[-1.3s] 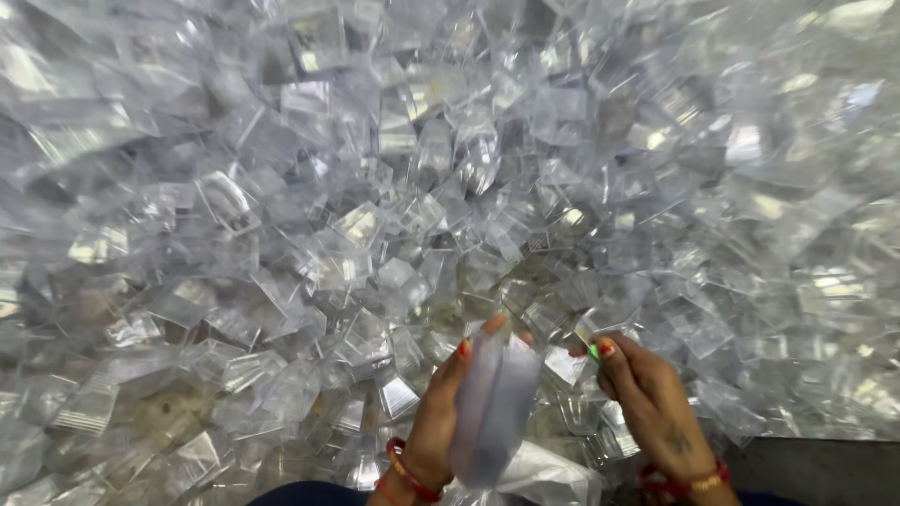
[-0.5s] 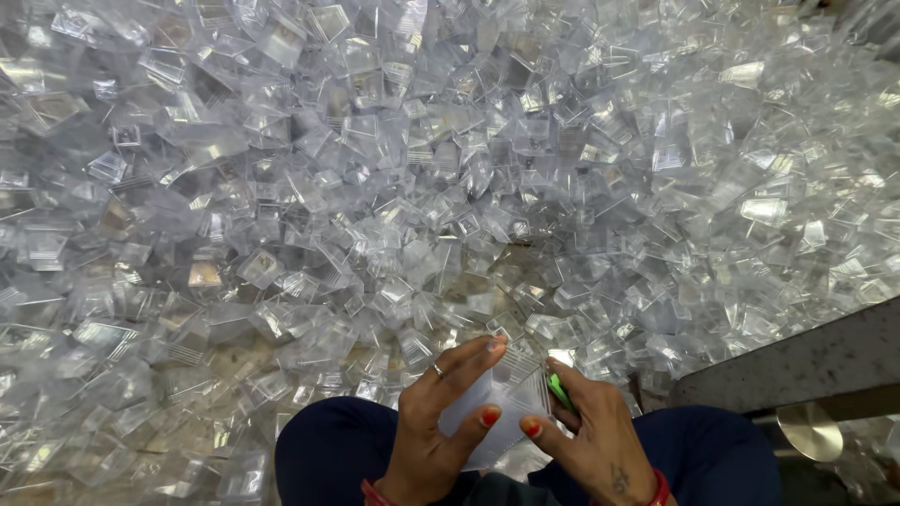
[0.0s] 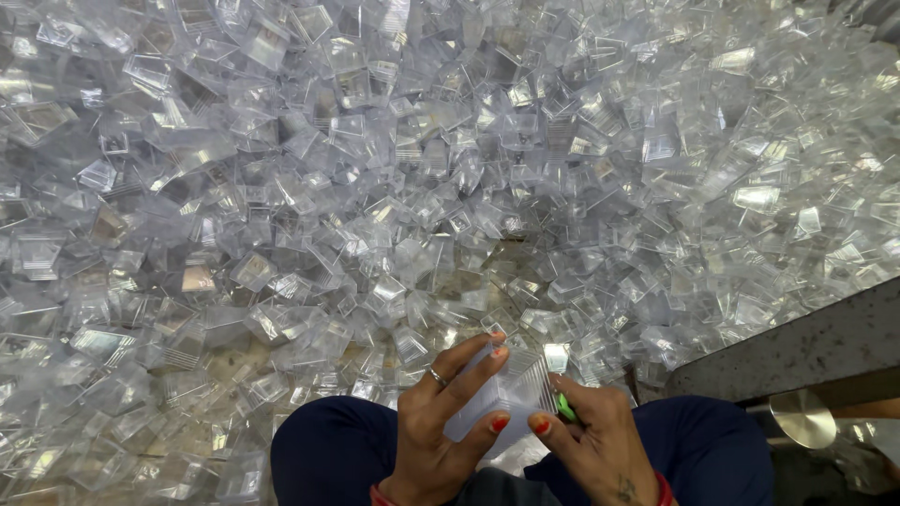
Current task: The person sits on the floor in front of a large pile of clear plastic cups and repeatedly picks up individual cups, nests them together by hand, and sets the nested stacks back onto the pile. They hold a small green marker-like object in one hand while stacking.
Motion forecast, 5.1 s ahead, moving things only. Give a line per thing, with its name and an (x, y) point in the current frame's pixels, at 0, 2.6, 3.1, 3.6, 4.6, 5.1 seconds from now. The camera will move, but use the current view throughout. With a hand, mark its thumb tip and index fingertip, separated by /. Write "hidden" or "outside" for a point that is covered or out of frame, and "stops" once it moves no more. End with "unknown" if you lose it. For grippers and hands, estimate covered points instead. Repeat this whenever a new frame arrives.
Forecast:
green utility knife: (565, 406) hidden hidden hidden outside outside
stack of clear plastic cups: (503, 401) hidden outside outside hidden hidden

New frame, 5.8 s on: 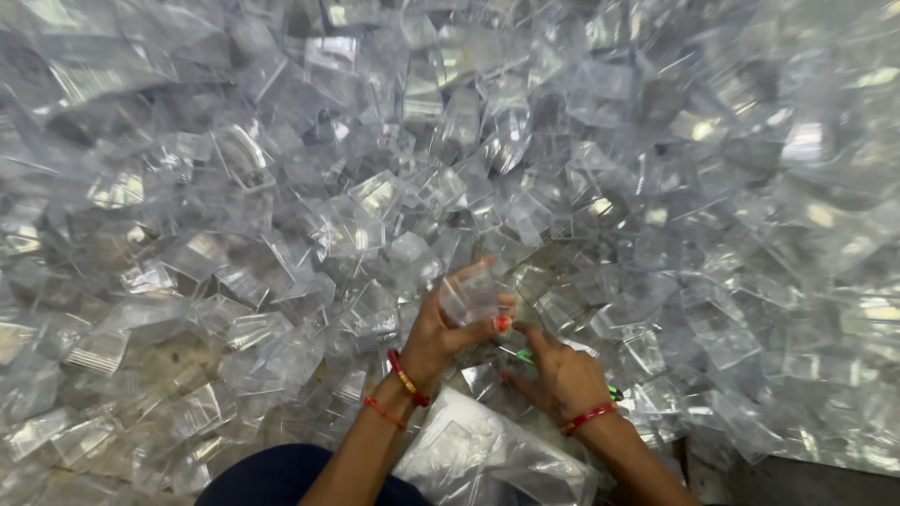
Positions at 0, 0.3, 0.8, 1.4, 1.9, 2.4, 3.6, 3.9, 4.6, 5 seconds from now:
green utility knife: (562, 371) (542, 421) (643, 466) outside outside outside outside outside outside outside
stack of clear plastic cups: (472, 295) (429, 403) (529, 458) outside outside outside outside outside outside outside
clear plastic cup: hidden hidden (599, 434) (666, 482) (714, 503) outside hidden hidden hidden hidden
left hand: (485, 314)/(483, 266) (414, 377)/(436, 342) (502, 434)/(528, 405) (577, 491)/(599, 458) outside/(649, 481) outside outside outside/(562, 481) outside outside
right hand: (506, 374)/(519, 321) (513, 439)/(527, 390) (623, 446)/(613, 399) (702, 502)/(679, 442) outside/(723, 459) outside outside outside/(610, 498) outside outside

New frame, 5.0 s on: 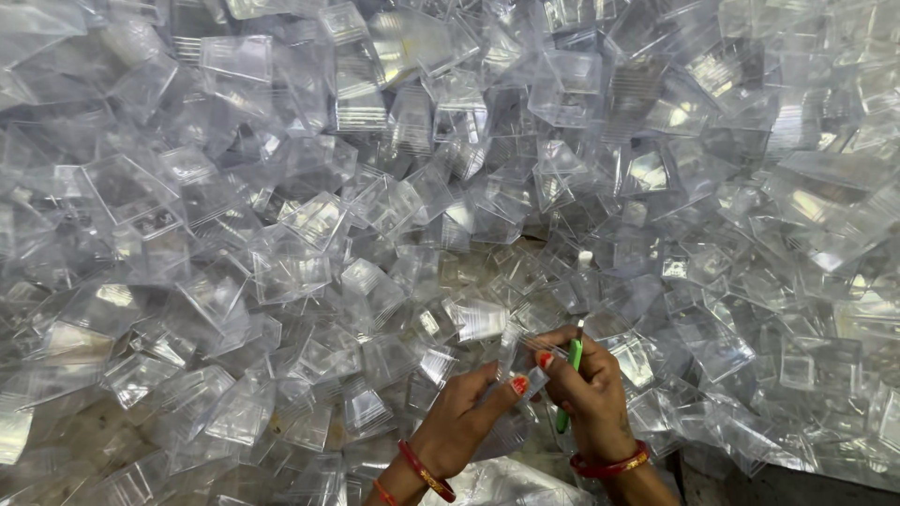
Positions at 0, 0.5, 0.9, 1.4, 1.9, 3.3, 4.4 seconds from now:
green utility knife: (572, 368) (566, 403) (563, 425) (580, 392) (576, 332) (446, 377) (355, 227)
stack of clear plastic cups: (512, 377) (506, 408) (502, 428) (508, 419) (450, 382) (240, 404) (223, 236)
left hand: (520, 382)/(512, 399) (510, 420)/(504, 434) (507, 443)/(508, 445) (538, 430)/(505, 355) (434, 342)/(462, 330) (234, 372)/(291, 355) (183, 157)/(246, 153)
right hand: (548, 356)/(539, 347) (546, 388)/(534, 379) (553, 403)/(533, 399) (562, 396)/(537, 400) (535, 329)/(528, 319) (378, 345)/(394, 315) (320, 170)/(343, 129)

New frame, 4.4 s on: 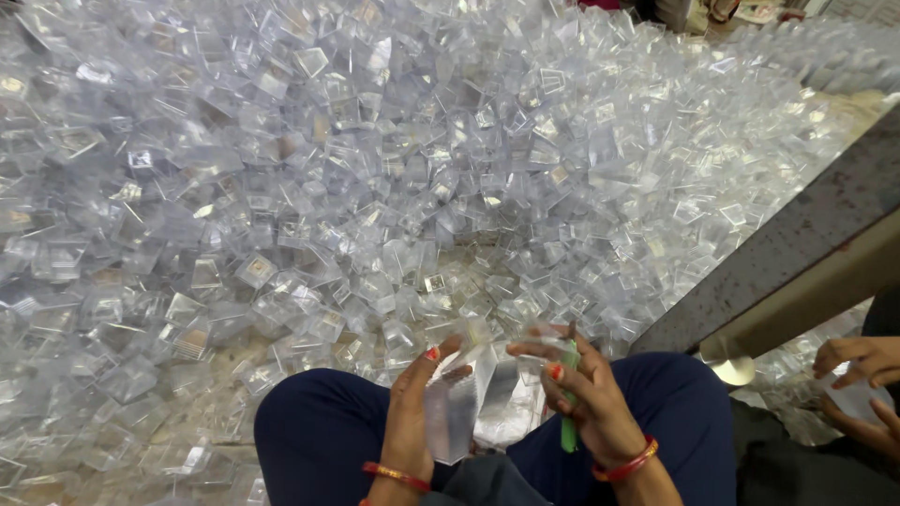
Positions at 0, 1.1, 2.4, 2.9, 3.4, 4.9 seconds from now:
green utility knife: (570, 394) (508, 399) (521, 439) (509, 410) (523, 430) (496, 342)
stack of clear plastic cups: (453, 403) (462, 376) (435, 440) (438, 460) (427, 456) (468, 434)
left hand: (430, 354)/(454, 342) (420, 342)/(435, 328) (432, 400)/(447, 401) (432, 424)/(445, 429) (395, 412)/(420, 402) (443, 399)/(459, 392)
right hand: (552, 363)/(537, 329) (501, 397)/(499, 374) (494, 463)/(487, 407) (470, 427)/(478, 379) (476, 440)/(480, 394) (469, 323)/(476, 320)

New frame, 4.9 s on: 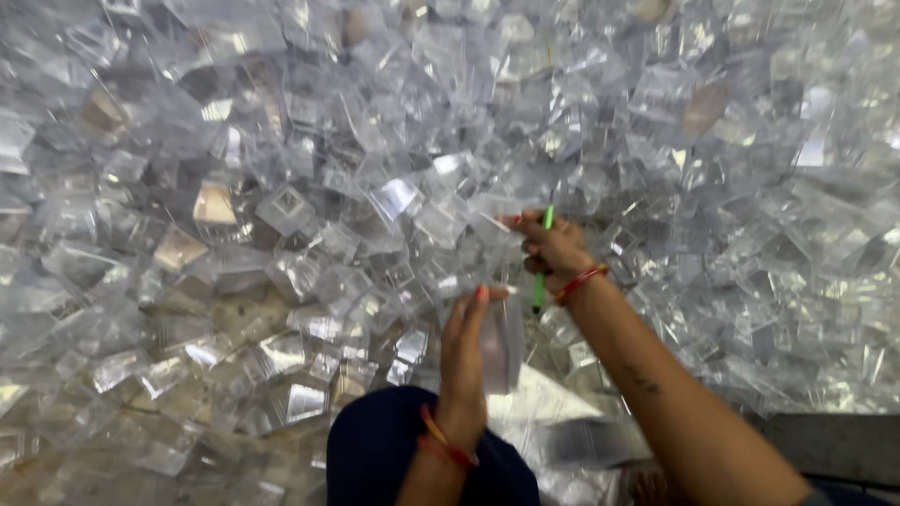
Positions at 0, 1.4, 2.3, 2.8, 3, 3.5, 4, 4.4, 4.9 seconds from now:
green utility knife: (543, 253) (565, 292) (568, 309) (524, 225) (551, 211) (484, 221) (549, 285) (449, 256) (556, 268)
clear plastic cup: (397, 198) (397, 198) (397, 198) (397, 198) (397, 198) (397, 198) (397, 198) (458, 243) (520, 287)
left hand: (480, 297)/(498, 294) (515, 312)/(511, 306) (522, 319)/(503, 290) (507, 317)/(489, 291) (511, 320)/(485, 287) (505, 309)/(479, 273) (517, 312)/(482, 268) (523, 321)/(494, 288) (532, 326)/(492, 280)
right hand: (517, 224)/(526, 223) (536, 293)/(515, 271) (540, 296)/(517, 291) (500, 235)/(507, 216) (523, 227)/(524, 217) (470, 236)/(452, 203) (518, 287)/(515, 281) (442, 254)/(413, 228) (526, 274)/(542, 272)

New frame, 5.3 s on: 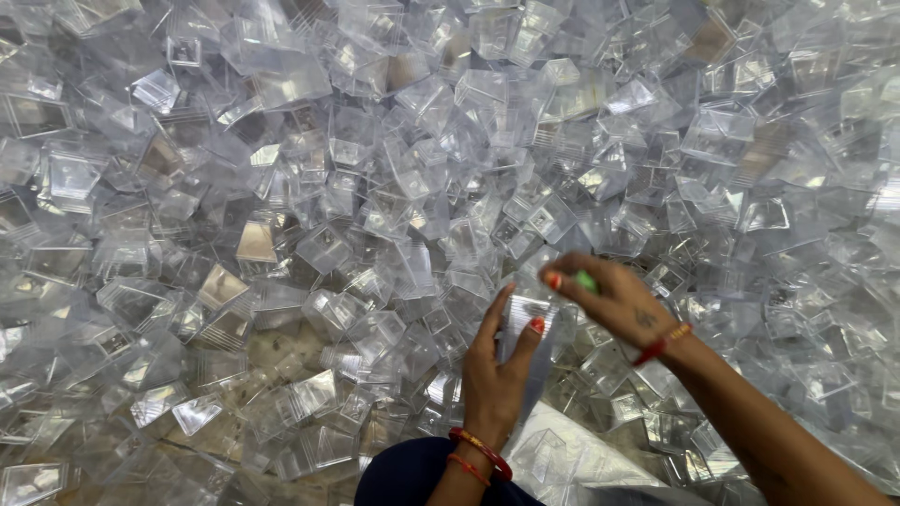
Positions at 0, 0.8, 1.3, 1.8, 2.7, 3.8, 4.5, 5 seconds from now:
green utility knife: (585, 282) (607, 262) (615, 312) (649, 339) (780, 387) (750, 394) (746, 382) (743, 374)
stack of clear plastic cups: (523, 349) (541, 358) (580, 388) (594, 409) (662, 403) (682, 399) (685, 392) (686, 393)
left hand: (538, 325)/(510, 285) (557, 343)/(527, 298) (600, 393)/(586, 334) (626, 410)/(602, 354) (684, 417)/(678, 351) (708, 407)/(697, 355) (683, 368)/(676, 338) (682, 367)/(686, 348)
right hand: (550, 284)/(547, 277) (569, 271)/(579, 248) (583, 320)/(595, 329) (607, 351)/(613, 345) (740, 364)/(724, 371) (718, 387)/(706, 394) (753, 369)/(717, 374) (735, 413)/(727, 389)

